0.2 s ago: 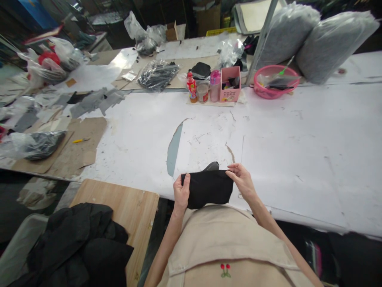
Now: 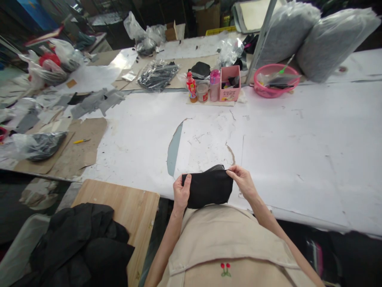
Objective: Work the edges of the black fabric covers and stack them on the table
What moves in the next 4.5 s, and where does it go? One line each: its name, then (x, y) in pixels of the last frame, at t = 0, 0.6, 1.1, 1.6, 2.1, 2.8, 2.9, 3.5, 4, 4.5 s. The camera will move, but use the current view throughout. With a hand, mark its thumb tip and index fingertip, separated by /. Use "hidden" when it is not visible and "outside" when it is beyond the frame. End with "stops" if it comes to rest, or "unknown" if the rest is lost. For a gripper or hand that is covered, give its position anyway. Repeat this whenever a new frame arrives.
black fabric cover: (209, 187) (210, 187) (211, 185) (210, 184) (213, 183) (220, 191) (220, 191) (220, 188) (221, 185) (217, 190)
left hand: (189, 176)/(192, 179) (192, 176)/(192, 180) (190, 174)/(192, 178) (189, 174)/(191, 177) (193, 175)/(195, 176) (216, 181)/(218, 183) (216, 180)/(217, 183) (217, 182)/(218, 183) (217, 180)/(217, 186) (219, 178)/(218, 182)
right hand: (226, 170)/(228, 173) (227, 170)/(231, 173) (229, 170)/(233, 174) (229, 170)/(233, 174) (228, 173)/(232, 177) (225, 181)/(229, 179) (225, 182)/(230, 179) (224, 179)/(228, 180) (222, 179)/(227, 179) (220, 183)/(223, 184)

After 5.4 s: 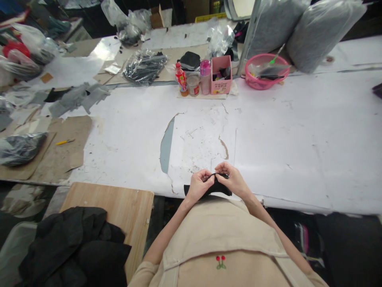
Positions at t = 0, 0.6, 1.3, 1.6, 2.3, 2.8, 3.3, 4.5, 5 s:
right hand: (217, 176)/(216, 171) (217, 176)/(217, 172) stops

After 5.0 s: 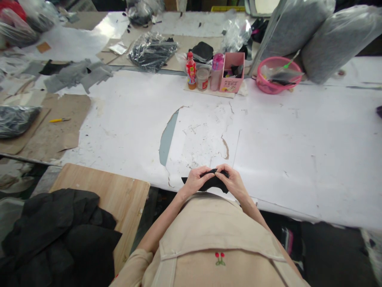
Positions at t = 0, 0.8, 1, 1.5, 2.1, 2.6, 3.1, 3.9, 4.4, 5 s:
black fabric cover: (213, 183) (210, 183) (211, 183) (209, 182) (207, 180) (207, 180) (202, 178) (203, 181) (203, 179) (206, 178)
left hand: (214, 175)/(214, 175) (210, 174)/(207, 180) (210, 173)/(206, 180) (210, 171)/(207, 177) (201, 168)/(199, 173) (202, 169)/(199, 175) (193, 166)/(189, 172) (192, 168)/(188, 174) (194, 166)/(190, 173) (195, 164)/(190, 172)

